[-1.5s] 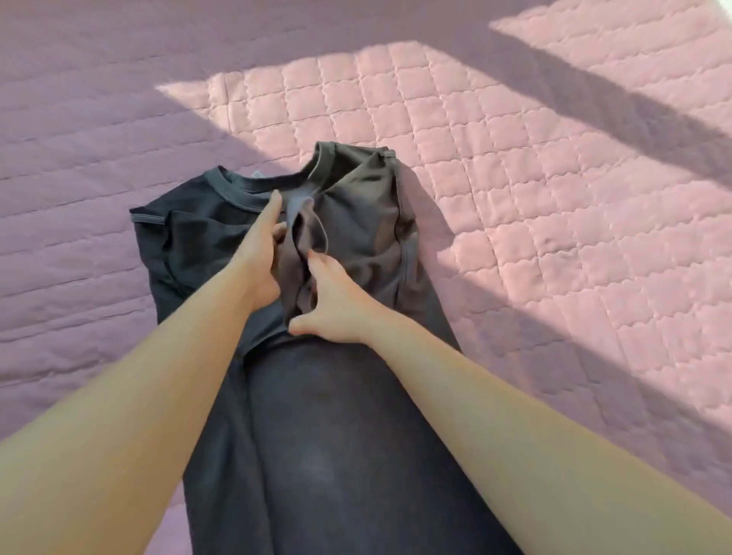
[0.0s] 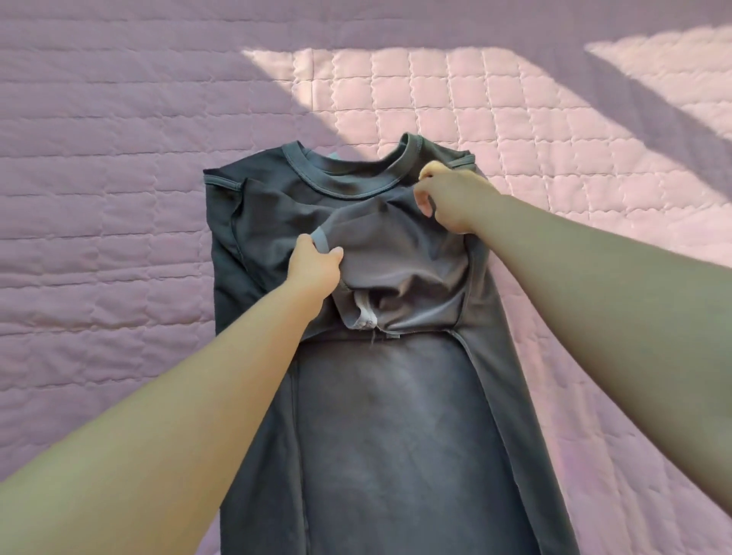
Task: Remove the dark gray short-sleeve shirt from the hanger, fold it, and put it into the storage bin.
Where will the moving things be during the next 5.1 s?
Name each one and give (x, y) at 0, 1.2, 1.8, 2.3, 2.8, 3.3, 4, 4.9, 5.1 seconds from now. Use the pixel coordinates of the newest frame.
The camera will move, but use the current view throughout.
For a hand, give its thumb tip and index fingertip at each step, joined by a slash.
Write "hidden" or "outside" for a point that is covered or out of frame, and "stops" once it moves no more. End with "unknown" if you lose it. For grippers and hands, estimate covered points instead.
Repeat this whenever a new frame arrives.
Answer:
dark gray short-sleeve shirt: (372, 372) (368, 373) (379, 388) (381, 398) (375, 400) (371, 407) (378, 418) (366, 393) (361, 345)
left hand: (339, 243)/(325, 247) (430, 402)/(432, 376) (506, 473)/(485, 480) (462, 487)/(448, 484) outside outside outside outside (245, 448)/(245, 451)
right hand: (442, 201)/(428, 209) (473, 430)/(472, 382) outside/(510, 551) outside outside outside outside/(535, 543) outside/(444, 533) (478, 416)/(475, 419)

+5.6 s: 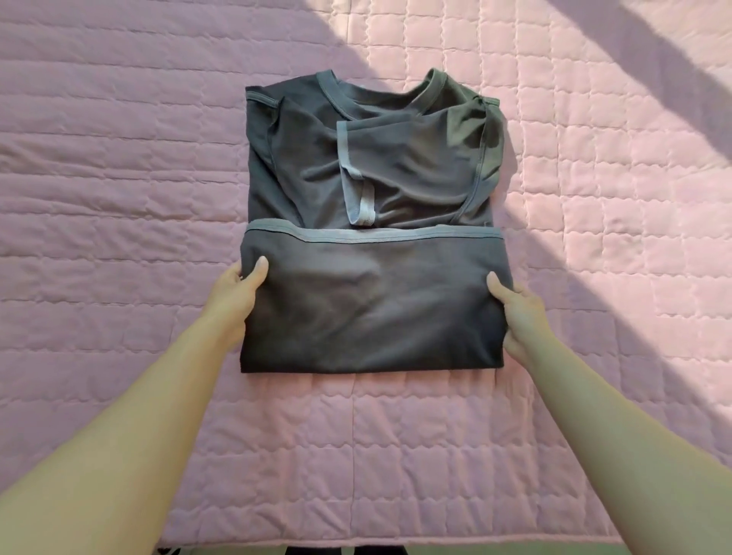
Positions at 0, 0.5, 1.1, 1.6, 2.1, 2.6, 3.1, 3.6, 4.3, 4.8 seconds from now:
dark gray short-sleeve shirt: (373, 235) (371, 237) (373, 282) (376, 301) (381, 275) (380, 266) (375, 267) (195, 419) outside outside
left hand: (266, 257)/(272, 260) (231, 296)/(282, 251) (242, 365)/(295, 318) (263, 347)/(268, 328) (288, 234)/(276, 246) (265, 234)/(232, 244) (249, 247)/(242, 260) outside/(3, 522) outside outside
right hand: (480, 277)/(477, 282) (502, 302)/(453, 265) (497, 357)/(433, 335) (497, 352)/(498, 356) (485, 253)/(490, 257) (489, 239)/(519, 259) (486, 242)/(494, 245) (322, 328)/(325, 329) outside outside

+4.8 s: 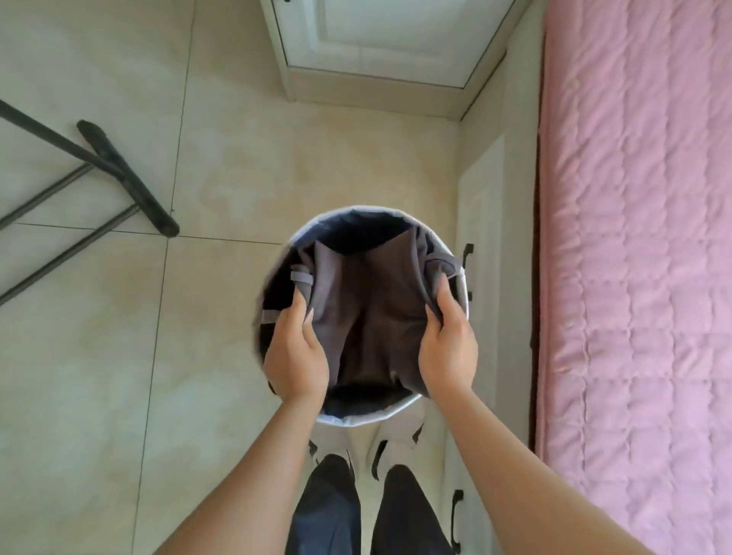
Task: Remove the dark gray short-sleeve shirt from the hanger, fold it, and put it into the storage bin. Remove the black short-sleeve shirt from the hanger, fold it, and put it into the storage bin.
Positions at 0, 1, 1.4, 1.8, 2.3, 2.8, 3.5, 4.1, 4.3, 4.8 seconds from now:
dark gray short-sleeve shirt: (368, 315) (357, 302) (356, 306) (358, 307) (324, 325) hidden hidden hidden hidden hidden
left hand: (299, 319)/(294, 290) (307, 322)/(287, 293) (312, 336)/(313, 282) (317, 343)/(318, 285) (275, 317)/(275, 306) unknown
right hand: (436, 305)/(440, 269) (405, 285)/(412, 267) (401, 324)/(383, 273) (398, 332)/(383, 274) (358, 299)/(345, 285) unknown

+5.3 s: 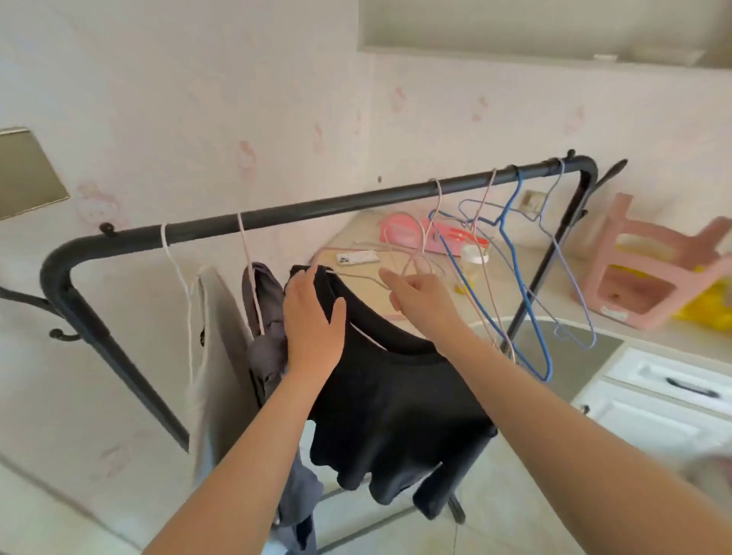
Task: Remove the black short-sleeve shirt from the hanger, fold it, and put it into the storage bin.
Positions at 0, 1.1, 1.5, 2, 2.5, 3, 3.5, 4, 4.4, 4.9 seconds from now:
black short-sleeve shirt: (395, 406) (488, 553) (467, 517) (419, 502) (336, 481) (310, 472) (343, 486) (436, 532) outside outside
pale pink wire hanger: (389, 311) (582, 494) (619, 498) (508, 442) (421, 354) (360, 308) (370, 307) (370, 307) hidden hidden
left hand: (337, 295)/(313, 268) (473, 466)/(475, 468) (449, 440)/(454, 450) (423, 425)/(429, 439) (341, 365)/(347, 370) (310, 361)/(318, 369) (363, 380)/(368, 392) (540, 476)/(543, 487) outside outside
right hand: (383, 266)/(404, 303) (595, 455)/(615, 496) (630, 469)/(663, 514) (550, 404)/(564, 444) (423, 314)/(406, 319) (346, 289)/(342, 278) (392, 294)/(386, 311) (563, 517)/(533, 504) outside outside

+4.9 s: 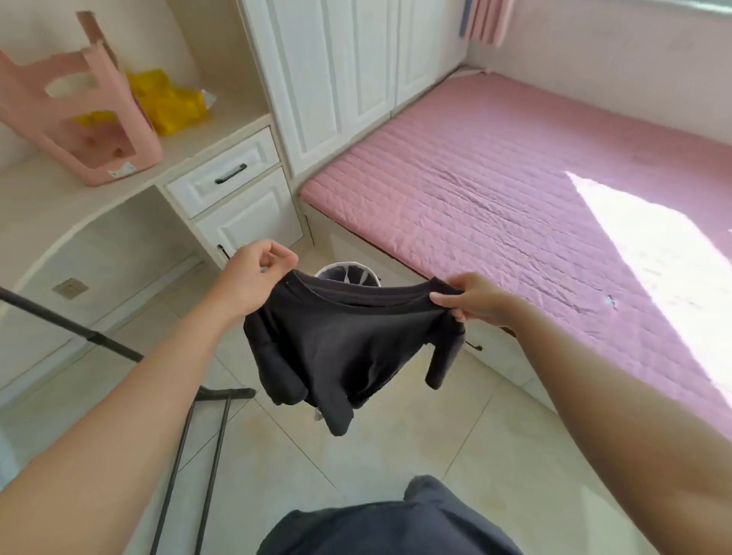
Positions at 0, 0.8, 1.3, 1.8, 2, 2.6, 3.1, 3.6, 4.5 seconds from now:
black short-sleeve shirt: (347, 343) (545, 256) (602, 209) (589, 230) (576, 242) (550, 273) (543, 281) (550, 269) (555, 261)
left hand: (298, 258)/(296, 262) (473, 194)/(473, 199) (557, 120)/(550, 130) (567, 158)/(565, 162) (556, 181)/(553, 177) (527, 222)/(528, 218) (531, 215)/(525, 206) (535, 204)/(533, 201) (517, 290)/(523, 281)
right hand: (431, 300)/(444, 305) (694, 244)/(681, 250) outside (719, 194)/(706, 204) (656, 227)/(652, 236) (597, 247)/(598, 241) (582, 243)/(581, 243) (635, 237)/(629, 235) (551, 294)/(557, 290)

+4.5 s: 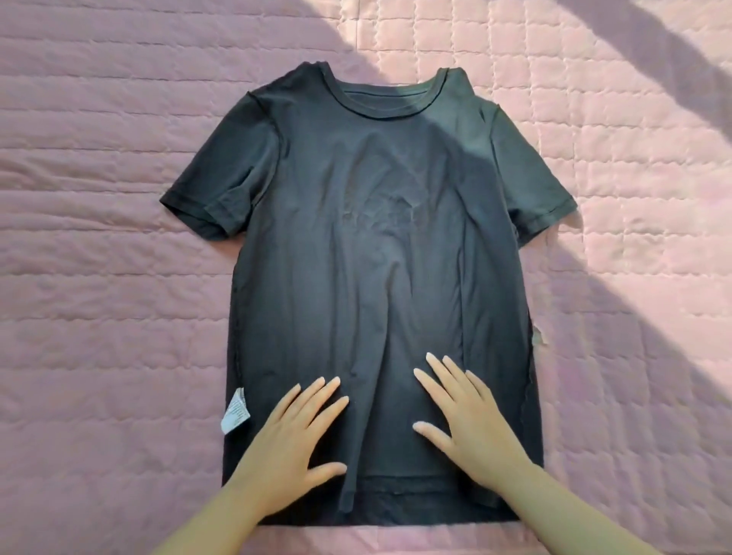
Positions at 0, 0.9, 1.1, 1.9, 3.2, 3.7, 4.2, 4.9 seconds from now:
black short-sleeve shirt: (383, 292) (383, 305) (384, 303) (391, 323) (397, 294) (383, 279) (430, 295) (429, 307)
left hand: (344, 470)/(345, 401) (212, 546)/(240, 537) (185, 548)/(225, 507) outside (220, 200)/(225, 212) (165, 194)/(158, 189) (303, 300)/(281, 266) (338, 362)/(336, 348)
right hand: (417, 424)/(421, 374) (569, 515)/(545, 494) (593, 516)/(564, 477) (617, 551)/(591, 511) (301, 244)/(290, 234) (200, 261)/(215, 184) (348, 165)/(355, 178) (391, 215)/(396, 210)

